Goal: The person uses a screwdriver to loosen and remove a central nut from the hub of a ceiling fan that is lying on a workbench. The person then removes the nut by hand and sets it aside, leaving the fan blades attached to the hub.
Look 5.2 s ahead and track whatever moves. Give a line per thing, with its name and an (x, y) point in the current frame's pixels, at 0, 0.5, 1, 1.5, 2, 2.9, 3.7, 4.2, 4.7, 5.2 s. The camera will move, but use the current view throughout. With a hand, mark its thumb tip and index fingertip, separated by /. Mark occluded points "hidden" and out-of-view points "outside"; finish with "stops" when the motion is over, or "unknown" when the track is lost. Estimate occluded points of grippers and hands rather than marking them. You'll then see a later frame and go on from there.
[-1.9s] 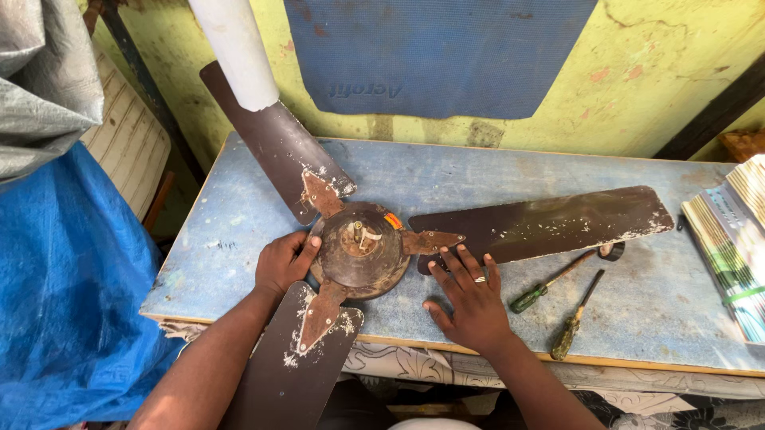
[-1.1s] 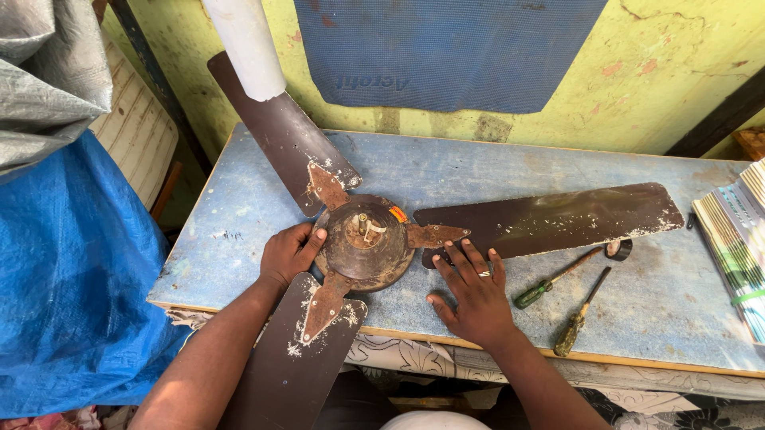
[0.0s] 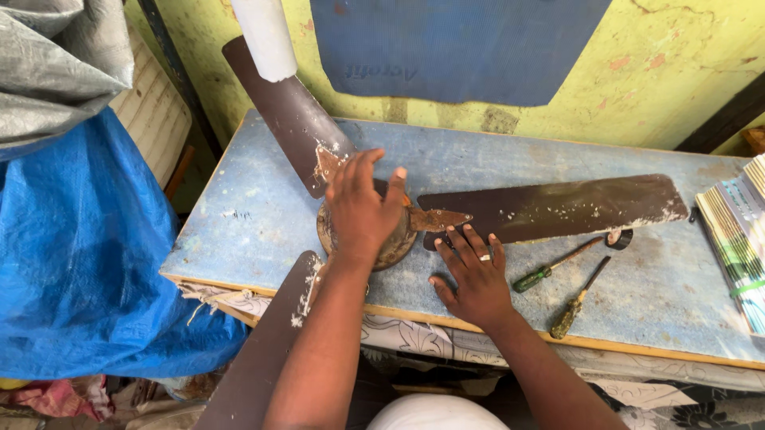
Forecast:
left hand: (403, 170)/(378, 147) (374, 211)/(376, 194) (375, 203)/(375, 194) (383, 206)/(367, 196) (370, 202)/(377, 194) (384, 206)/(355, 198) (364, 221)/(364, 196) (358, 220)/(384, 212) (377, 221)/(357, 197) (364, 210)/(376, 200)

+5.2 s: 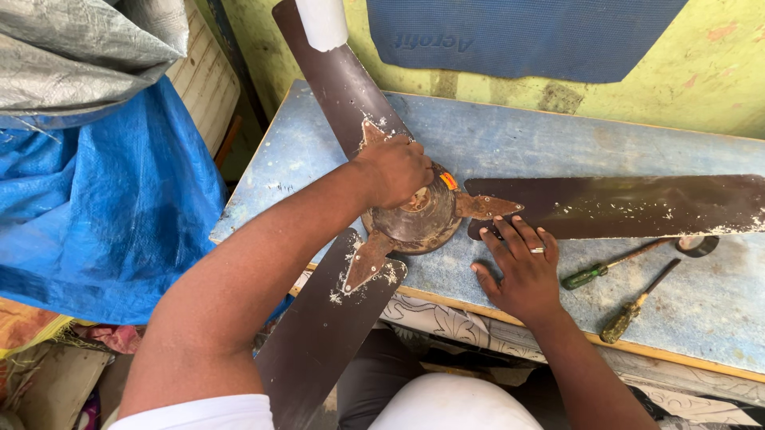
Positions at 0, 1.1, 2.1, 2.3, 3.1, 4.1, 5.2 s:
small yellow screwdriver: hidden hidden hidden hidden (575, 231) (575, 231) (541, 239)
left hand: (407, 191)/(420, 181) (402, 180)/(409, 165) (407, 188)/(403, 178) (411, 185)/(405, 182) (421, 215)/(401, 187) (411, 208)/(404, 178) (405, 197)/(403, 175)
right hand: (477, 266)/(487, 234) (477, 265)/(488, 233) (425, 208)/(426, 182) (418, 229)/(428, 191) (431, 201)/(414, 174) (525, 250)/(526, 244) (556, 250)/(553, 239)

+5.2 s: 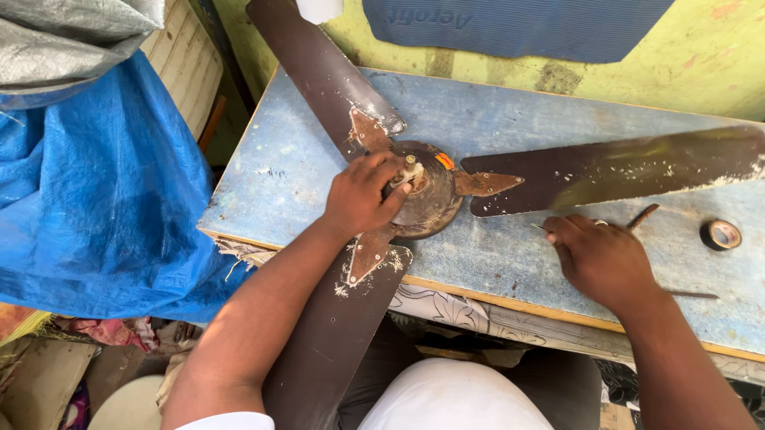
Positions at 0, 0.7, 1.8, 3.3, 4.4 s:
small yellow screwdriver: (547, 231) (443, 215) (447, 209) (441, 211) (439, 209)
right hand: (560, 240)/(557, 229) (449, 234)/(445, 195) (447, 219)/(455, 212) stops

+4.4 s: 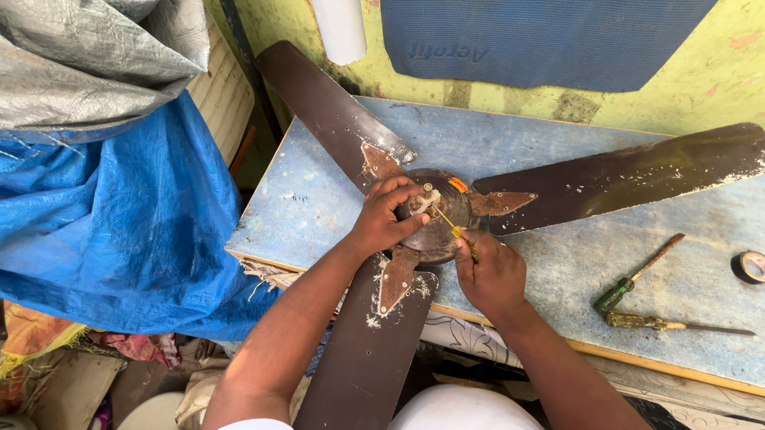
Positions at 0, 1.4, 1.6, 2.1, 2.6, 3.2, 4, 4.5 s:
right hand: (458, 242)/(468, 235) (455, 238)/(462, 223) (453, 239)/(460, 223) (453, 238)/(460, 223) (453, 239)/(456, 222) (462, 248)/(453, 238) (454, 235)/(455, 227) (451, 233)/(460, 231)

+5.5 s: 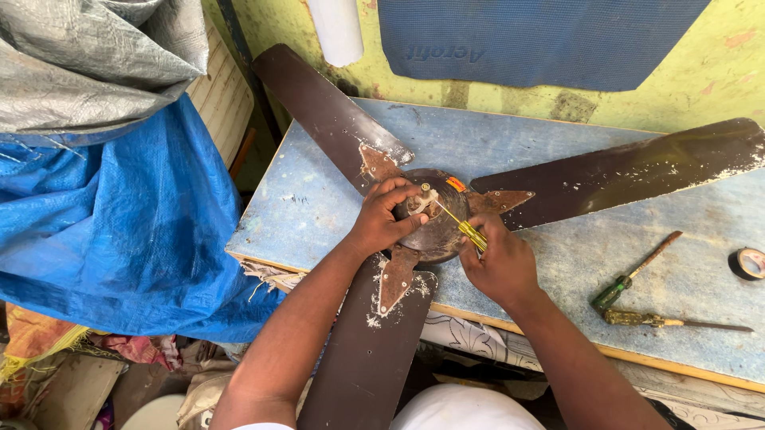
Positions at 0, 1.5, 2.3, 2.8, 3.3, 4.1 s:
right hand: (464, 236)/(473, 222) (457, 240)/(468, 228) (454, 234)/(458, 227) (452, 241)/(456, 227) (451, 240)/(459, 228) (461, 230)/(467, 217)

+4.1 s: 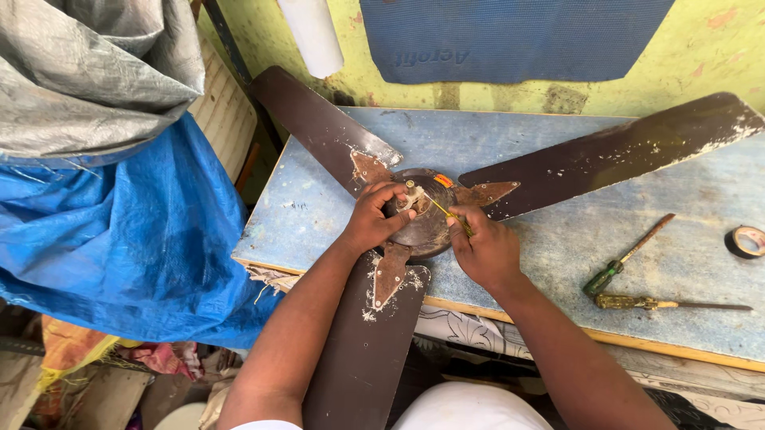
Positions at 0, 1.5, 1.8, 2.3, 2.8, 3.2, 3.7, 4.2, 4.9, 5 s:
small yellow screwdriver: (451, 215) (443, 216) (441, 213) (436, 209) (443, 211) (452, 232) (463, 231) (471, 231) (461, 247) (461, 251)
left hand: (412, 216)/(407, 191) (413, 215)/(408, 189) (412, 216)/(407, 189) (411, 216)/(406, 190) (412, 215)/(406, 188) (408, 213)/(403, 188) (403, 211)/(396, 191) (395, 209)/(388, 193) (398, 219)/(397, 204) (398, 220)/(395, 203)
right hand: (449, 223)/(454, 210) (443, 226)/(449, 220) (445, 218)/(446, 215) (438, 226)/(443, 214) (447, 233)/(437, 218) (453, 243)/(457, 224) (463, 242)/(465, 225) (470, 245)/(480, 231) (465, 259)/(470, 243) (466, 264)/(469, 247)

